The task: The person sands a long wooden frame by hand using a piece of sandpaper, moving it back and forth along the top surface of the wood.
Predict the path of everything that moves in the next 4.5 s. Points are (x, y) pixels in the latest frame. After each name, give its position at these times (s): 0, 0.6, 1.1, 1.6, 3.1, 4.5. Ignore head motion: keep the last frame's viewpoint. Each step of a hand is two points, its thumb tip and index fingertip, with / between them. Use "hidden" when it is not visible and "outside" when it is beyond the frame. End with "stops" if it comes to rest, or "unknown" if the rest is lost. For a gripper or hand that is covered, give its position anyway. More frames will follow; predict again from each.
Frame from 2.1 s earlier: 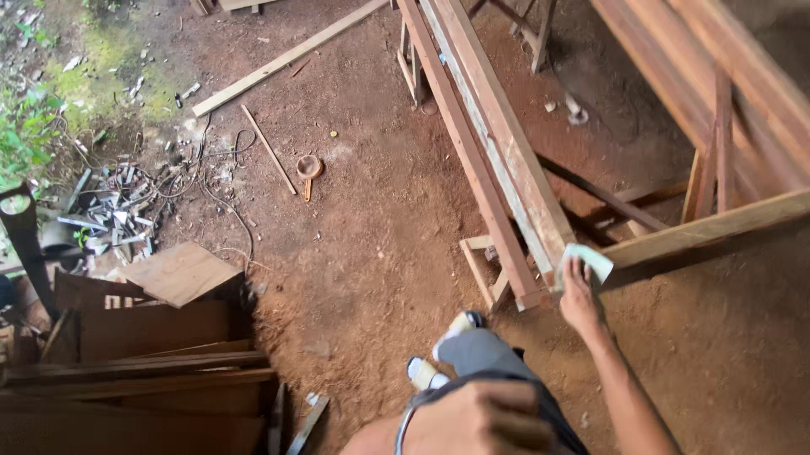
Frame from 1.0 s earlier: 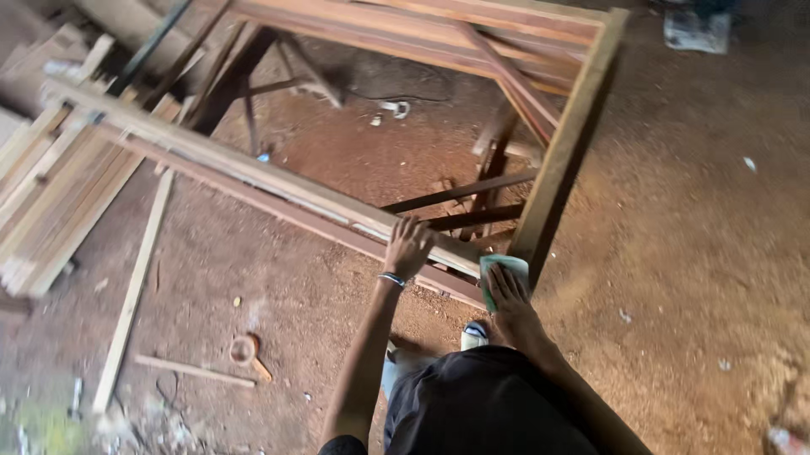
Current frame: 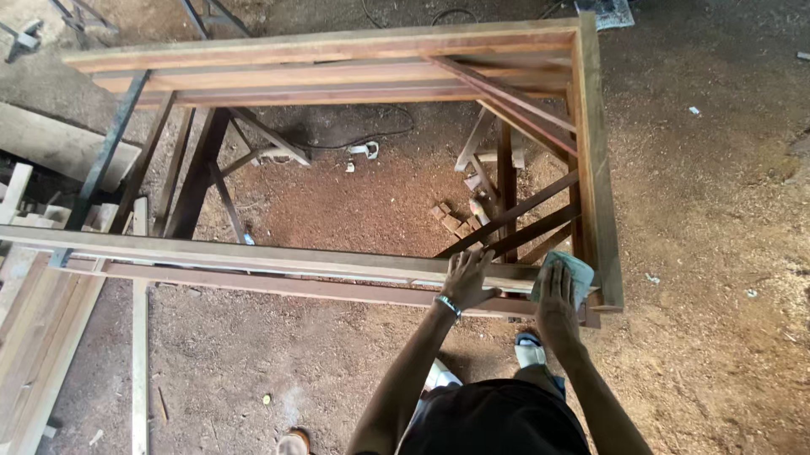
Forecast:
green and white sandpaper: (563, 277) (541, 267) (543, 263) (560, 273) (603, 284) (520, 258)
left hand: (499, 296)/(489, 253) (479, 288)/(475, 252) (478, 281)/(471, 252) (487, 288)/(469, 260) (448, 278)/(441, 250) (451, 283)/(446, 248)
right hand: (547, 302)/(551, 267) (529, 296)/(526, 260) (537, 292)/(531, 257) (558, 299)/(546, 270) (583, 307)/(595, 272) (510, 286)/(509, 251)

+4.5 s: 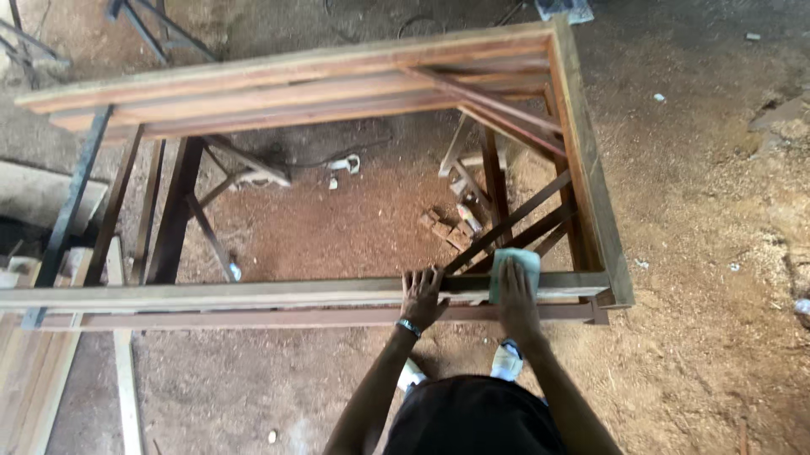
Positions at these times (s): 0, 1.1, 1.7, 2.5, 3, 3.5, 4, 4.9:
green and white sandpaper: (515, 272) (488, 274) (485, 279) (466, 275) (461, 279) (451, 283) (446, 277) (408, 274)
left hand: (448, 302)/(440, 267) (452, 301)/(442, 263) (453, 303)/(441, 265) (435, 300)/(426, 272) (434, 288)/(436, 265) (479, 316)/(455, 273) (452, 295)/(461, 265) (430, 288)/(424, 266)
right hand: (507, 300)/(503, 265) (482, 295)/(476, 264) (477, 303)/(467, 273) (456, 298)/(451, 271) (453, 303)/(440, 277) (494, 297)/(490, 274) (504, 273)/(499, 264) (503, 280)/(494, 264)

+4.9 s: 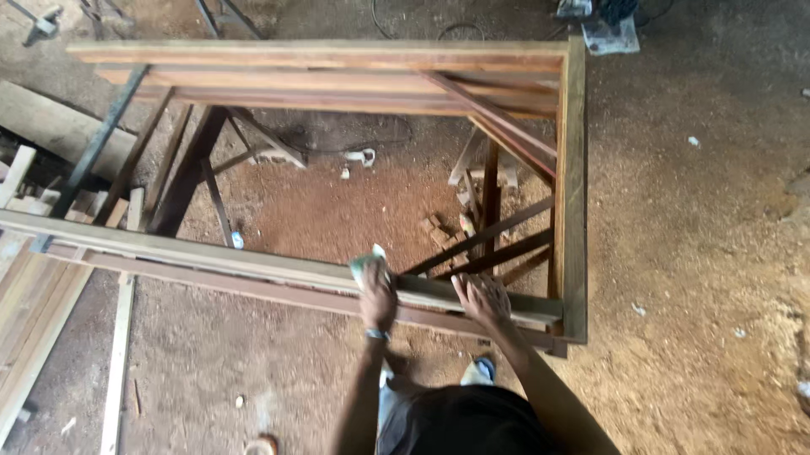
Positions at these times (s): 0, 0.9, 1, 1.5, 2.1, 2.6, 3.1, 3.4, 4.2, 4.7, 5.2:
green and white sandpaper: (368, 268) (365, 272) (372, 275) (355, 263) (343, 264) (356, 263) (362, 262) (370, 267) (372, 275) (369, 252) (338, 253)
left hand: (387, 285)/(385, 263) (378, 289)/(375, 265) (379, 295)/(378, 270) (373, 277)/(370, 259) (364, 277)/(359, 256) (373, 277)/(369, 256) (376, 281)/(374, 260) (369, 289)/(377, 265) (377, 292)/(374, 268) (375, 272)/(375, 250) (351, 271)/(350, 249)
right hand: (463, 291)/(457, 274) (460, 281)/(460, 272) (439, 275)/(442, 267) (404, 276)/(416, 273) (440, 264)/(448, 264) (461, 286)/(470, 278) (463, 280)/(471, 279) (445, 282)/(453, 276) (434, 281)/(446, 281) (432, 273)/(443, 265) (435, 278)/(445, 275)

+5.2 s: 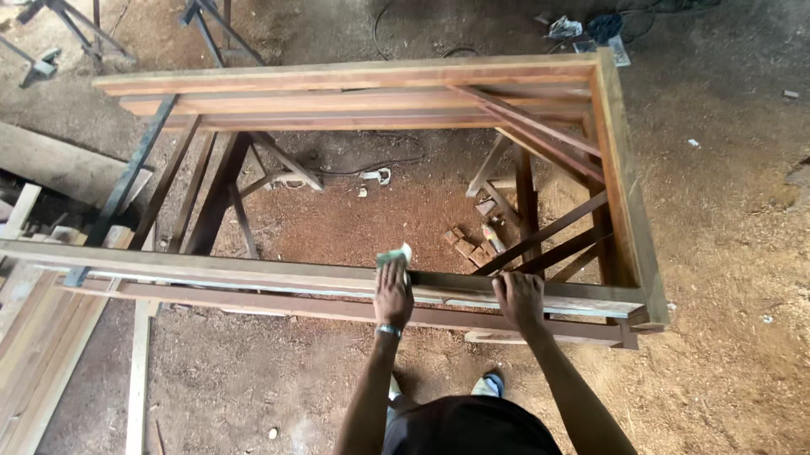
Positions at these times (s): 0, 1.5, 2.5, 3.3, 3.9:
green and white sandpaper: (394, 262) (426, 270) (389, 261) (387, 260) (417, 273)
left hand: (408, 280)/(405, 257) (432, 287)/(434, 265) (403, 275)/(401, 256) (402, 276)/(395, 256) (428, 288)/(425, 267)

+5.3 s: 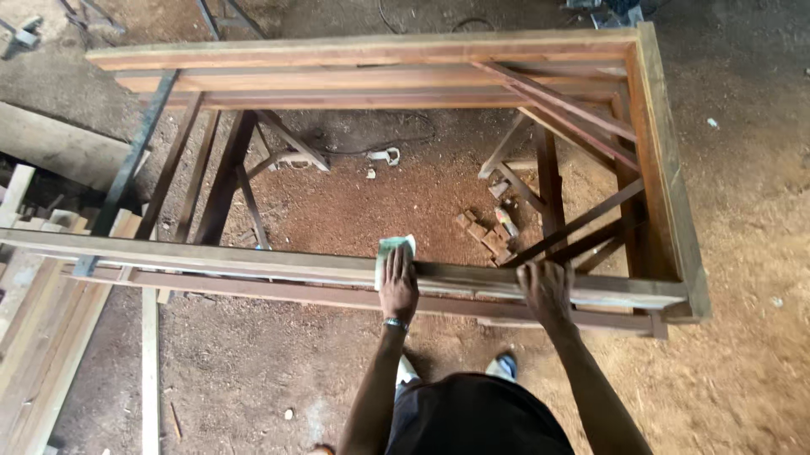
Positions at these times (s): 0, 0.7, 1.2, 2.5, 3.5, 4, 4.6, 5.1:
green and white sandpaper: (395, 257) (387, 248) (384, 247) (365, 245) (348, 251) (317, 239) (300, 241) (300, 245)
left hand: (413, 269)/(411, 248) (403, 258)/(399, 237) (401, 261)/(396, 239) (381, 257)/(374, 238) (355, 262)/(354, 240) (330, 249)/(326, 232) (307, 261)/(303, 238) (303, 263)/(301, 241)
right hand: (517, 273)/(530, 266) (433, 293)/(450, 255) (429, 286)/(449, 255) (434, 281)/(445, 250) (380, 281)/(391, 246) (374, 286)/(380, 247) (370, 280)/(385, 245) (371, 279)/(387, 249)

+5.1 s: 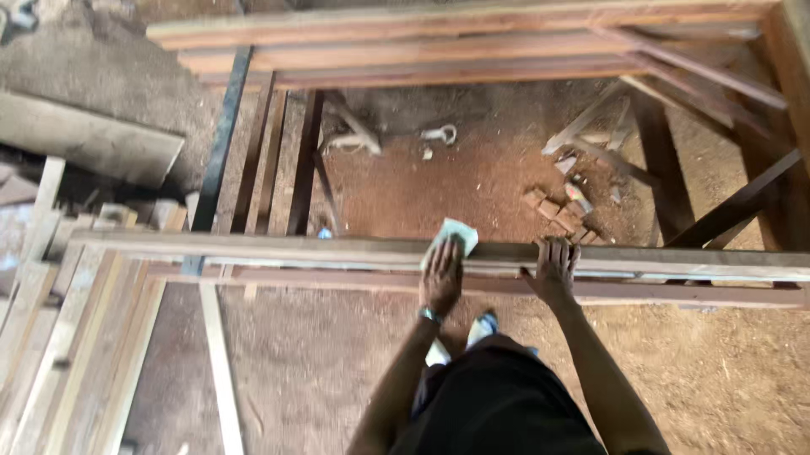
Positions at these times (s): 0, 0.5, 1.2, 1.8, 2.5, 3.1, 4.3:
green and white sandpaper: (452, 240) (444, 234) (448, 239) (455, 237) (435, 243) (407, 234) (400, 229)
left hand: (458, 260)/(453, 235) (452, 251)/(446, 227) (459, 259)/(451, 236) (465, 259)/(458, 234) (450, 263)/(437, 240) (426, 244)/(417, 227) (412, 241)/(406, 224)

